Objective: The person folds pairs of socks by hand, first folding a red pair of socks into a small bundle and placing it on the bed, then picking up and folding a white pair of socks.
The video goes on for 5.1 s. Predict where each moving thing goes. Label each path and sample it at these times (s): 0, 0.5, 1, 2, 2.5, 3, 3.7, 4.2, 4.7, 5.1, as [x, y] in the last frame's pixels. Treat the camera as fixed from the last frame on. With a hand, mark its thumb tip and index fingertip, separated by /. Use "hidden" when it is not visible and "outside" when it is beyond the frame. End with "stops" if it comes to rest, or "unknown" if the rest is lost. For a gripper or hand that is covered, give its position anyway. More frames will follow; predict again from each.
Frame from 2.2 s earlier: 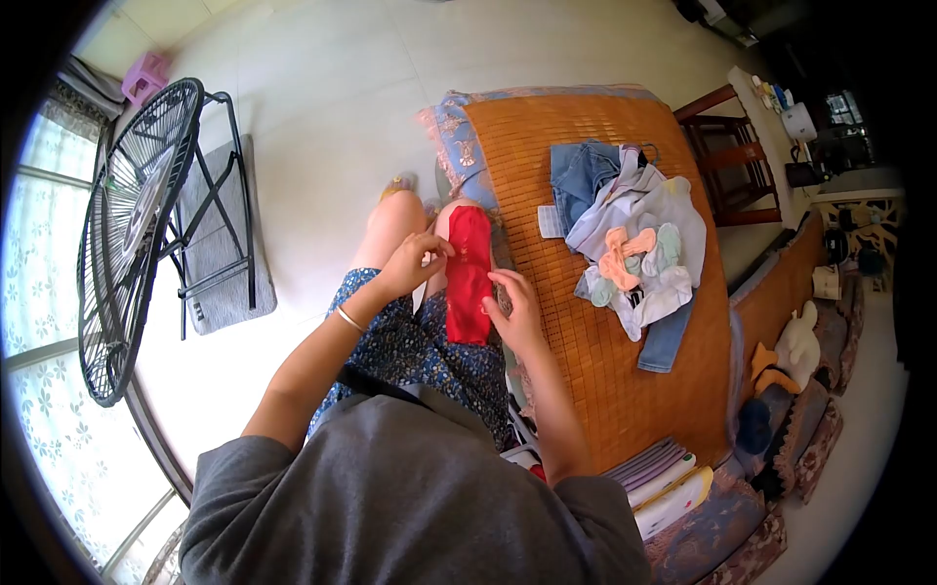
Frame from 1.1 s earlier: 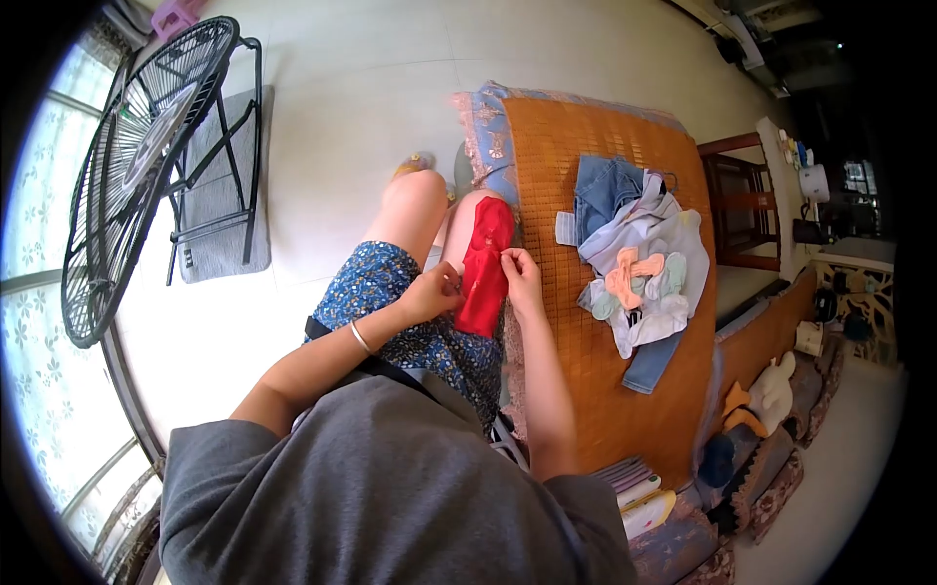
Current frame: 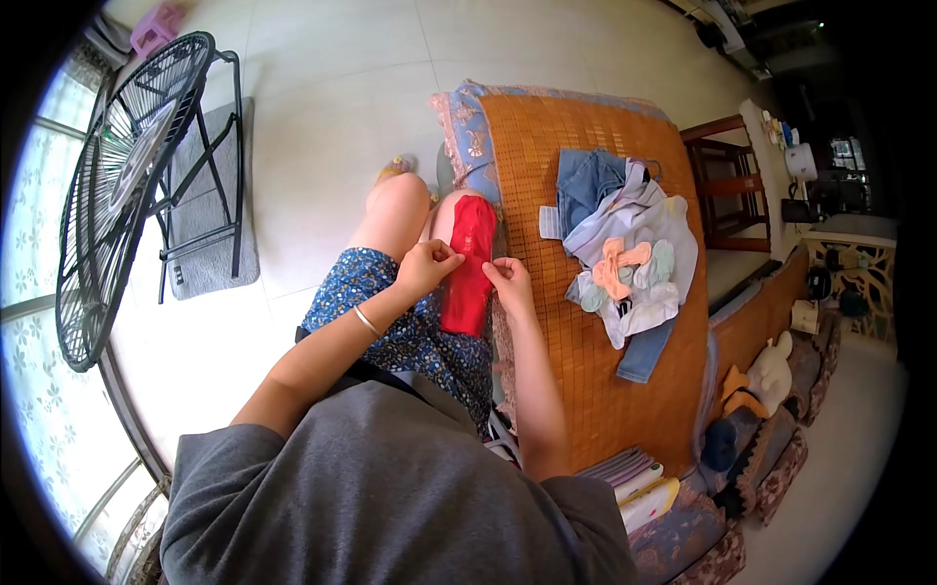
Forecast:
pair of red socks: [470, 266] [469, 267] [469, 266] [469, 267] [470, 267] [469, 266] [472, 262] [473, 257] [469, 266] [485, 227]
left hand: [459, 263]/[450, 261] [453, 260]/[438, 258] [458, 277]/[453, 283] [459, 284]/[450, 290] [464, 300]/[451, 283] [456, 317]/[445, 286] [487, 308]/[496, 272] [495, 334]/[502, 290] [454, 305]/[435, 300] [432, 240]/[429, 238]
right hand: [485, 264]/[493, 264] [493, 278]/[499, 286] [485, 292]/[484, 297] [485, 288]/[486, 301] [483, 291]/[487, 296] [480, 294]/[489, 295] [526, 276]/[526, 279] [484, 189]/[490, 181] [473, 206]/[474, 202] [547, 199]/[544, 188]

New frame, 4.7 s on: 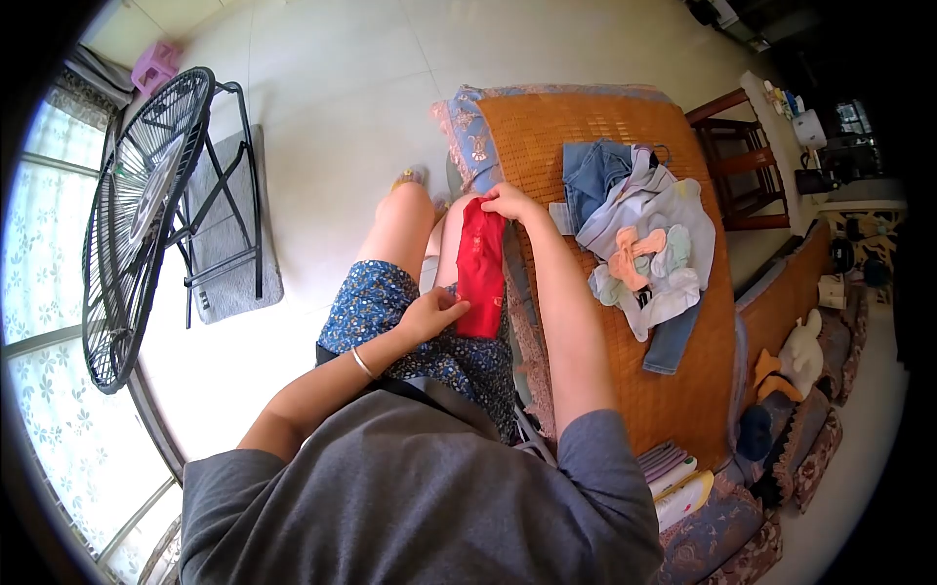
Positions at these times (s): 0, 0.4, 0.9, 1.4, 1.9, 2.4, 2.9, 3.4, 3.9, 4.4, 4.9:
pair of red socks: [480, 269] [489, 229] [483, 272] [484, 272] [486, 272] [480, 275] [484, 276] [483, 273] [483, 272] [486, 273] [487, 259]
left hand: [466, 308]/[449, 305] [438, 245]/[436, 244] [502, 214]/[518, 207] [464, 238]/[455, 233] [477, 237]/[479, 224] [488, 239]/[487, 209] [493, 258]/[503, 234] [484, 285]/[503, 252] [478, 325]/[493, 278] [443, 334]/[478, 322] [462, 312]/[476, 299]
right hand: [479, 210]/[481, 205] [549, 194]/[545, 184] [478, 331]/[476, 325] [526, 287]/[535, 275] [519, 241]/[530, 221] [485, 231]/[503, 211] [507, 249]/[515, 231] [498, 278]/[510, 250] [485, 316]/[500, 284] [498, 337]/[487, 315] [495, 318]/[493, 302]

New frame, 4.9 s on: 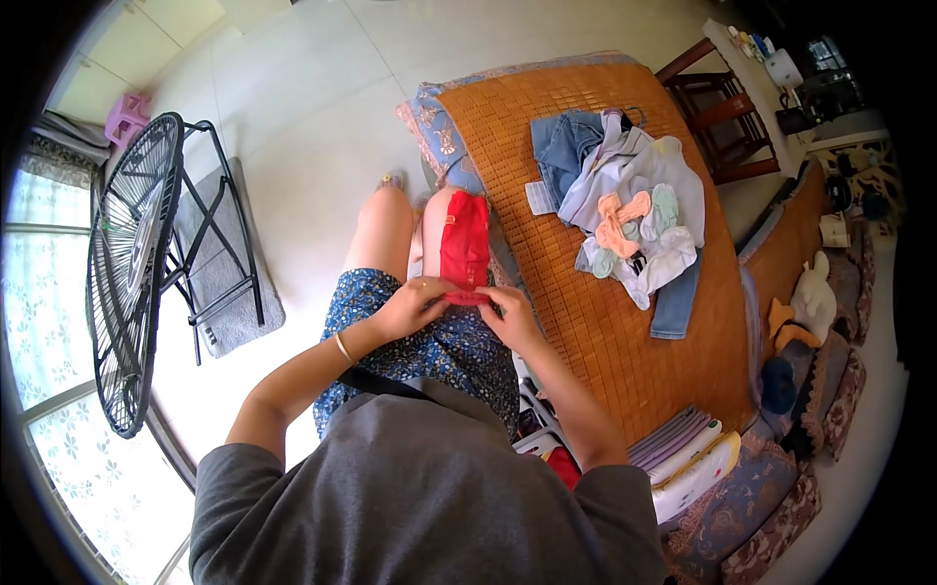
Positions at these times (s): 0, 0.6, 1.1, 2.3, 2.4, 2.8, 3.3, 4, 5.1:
pair of red socks: [466, 250] [465, 246] [465, 246] [467, 246] [466, 247] [468, 245] [470, 233] stops
left hand: [447, 306]/[459, 292] [450, 270]/[447, 271] [452, 264]/[446, 264] [449, 292]/[457, 278] [447, 297]/[463, 280] [442, 295]/[463, 273] [457, 254]/[456, 240] [452, 231]/[443, 234] [448, 252]/[463, 242]
right hand: [482, 308]/[478, 292] [482, 265]/[487, 269] [484, 263]/[490, 266] [479, 274]/[492, 274] [480, 270]/[490, 270] [478, 297]/[473, 273] [485, 255]/[486, 248] [482, 237]/[497, 238] [476, 240]/[484, 252]

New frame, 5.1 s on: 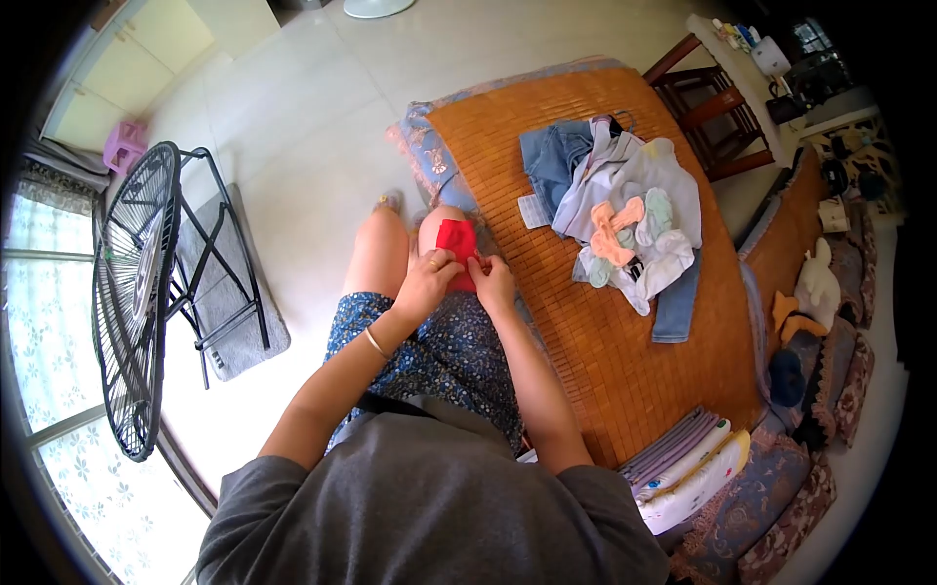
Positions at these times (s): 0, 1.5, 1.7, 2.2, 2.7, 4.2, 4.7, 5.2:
pair of red socks: [458, 253] [457, 233] [455, 237] [453, 241] [453, 244] [456, 253] [453, 259] [453, 263]
left hand: [442, 272]/[456, 262] [446, 222]/[436, 224] [444, 227]/[432, 229] [442, 227]/[432, 231] [438, 229]/[428, 235] [438, 264]/[441, 251] [445, 263]/[428, 262] [446, 272]/[436, 263]
right hand: [470, 259]/[479, 270] [467, 219]/[477, 228] [465, 223]/[478, 231] [467, 227]/[469, 225] [468, 225]/[476, 229] [471, 269]/[473, 256] stops

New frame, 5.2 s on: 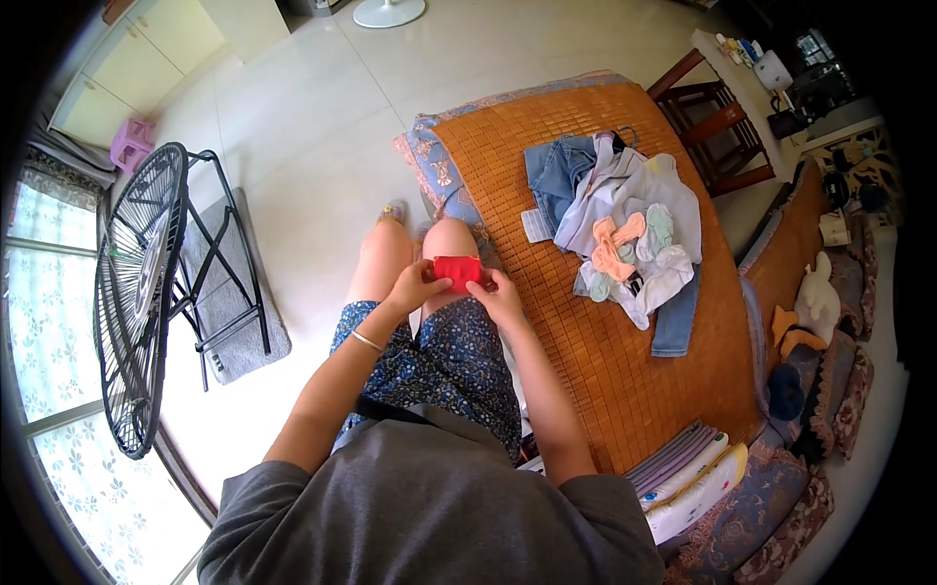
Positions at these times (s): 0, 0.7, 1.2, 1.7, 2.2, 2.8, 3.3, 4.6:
pair of red socks: [457, 275] [455, 246] [453, 247] [454, 242] [454, 242] [450, 255] [440, 275] [427, 308]
left hand: [450, 283]/[439, 275] [444, 259]/[450, 248] [439, 264]/[422, 258] [441, 263]/[436, 255] [424, 255]/[423, 252] [415, 248]/[419, 245] [426, 241]/[431, 241] [426, 248]/[437, 256]
right hand: [470, 284]/[477, 274] [457, 261]/[461, 239] [458, 259]/[462, 239] [453, 263]/[456, 239] [464, 253]/[463, 235] [482, 247]/[471, 228] [465, 261]/[448, 244] [447, 300]/[422, 280]

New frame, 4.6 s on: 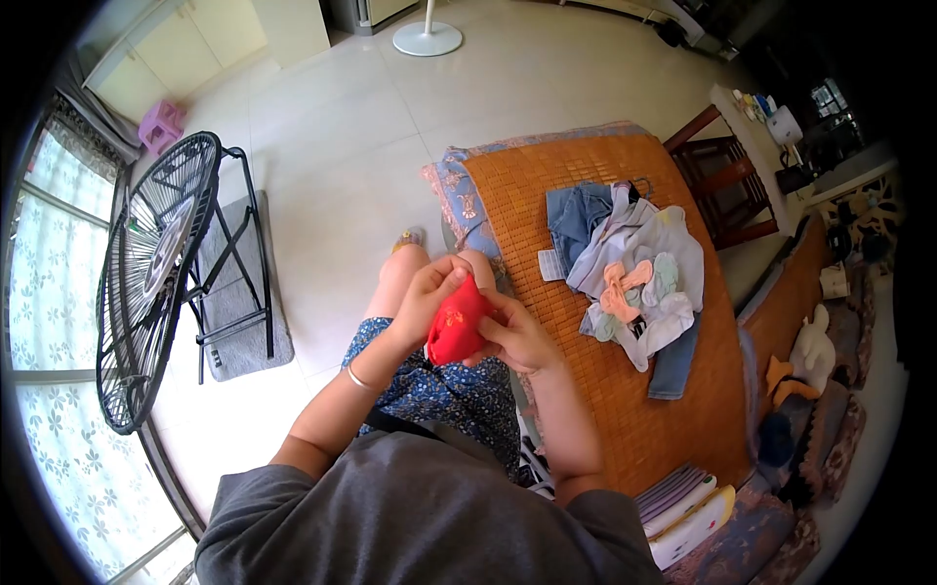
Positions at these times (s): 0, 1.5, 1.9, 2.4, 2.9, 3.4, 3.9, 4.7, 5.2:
pair of red socks: [458, 325] [424, 257] [441, 264] [441, 268] [444, 266] [451, 272] [443, 250] [447, 257] [457, 275]
left hand: [463, 269]/[471, 279] [402, 239]/[422, 243] [423, 248]/[442, 248] [430, 261]/[432, 251] [438, 271]/[432, 258] [442, 269]/[430, 260] [416, 237]/[445, 241] [435, 249]/[445, 241] [452, 262]/[472, 250]
right hand: [480, 318]/[456, 298] [497, 284]/[498, 260] [447, 284]/[464, 270] [464, 272]/[473, 271] [457, 274]/[466, 272] [483, 264]/[489, 263] [472, 279]/[477, 274] [486, 275]/[493, 276] [474, 269]/[482, 268]

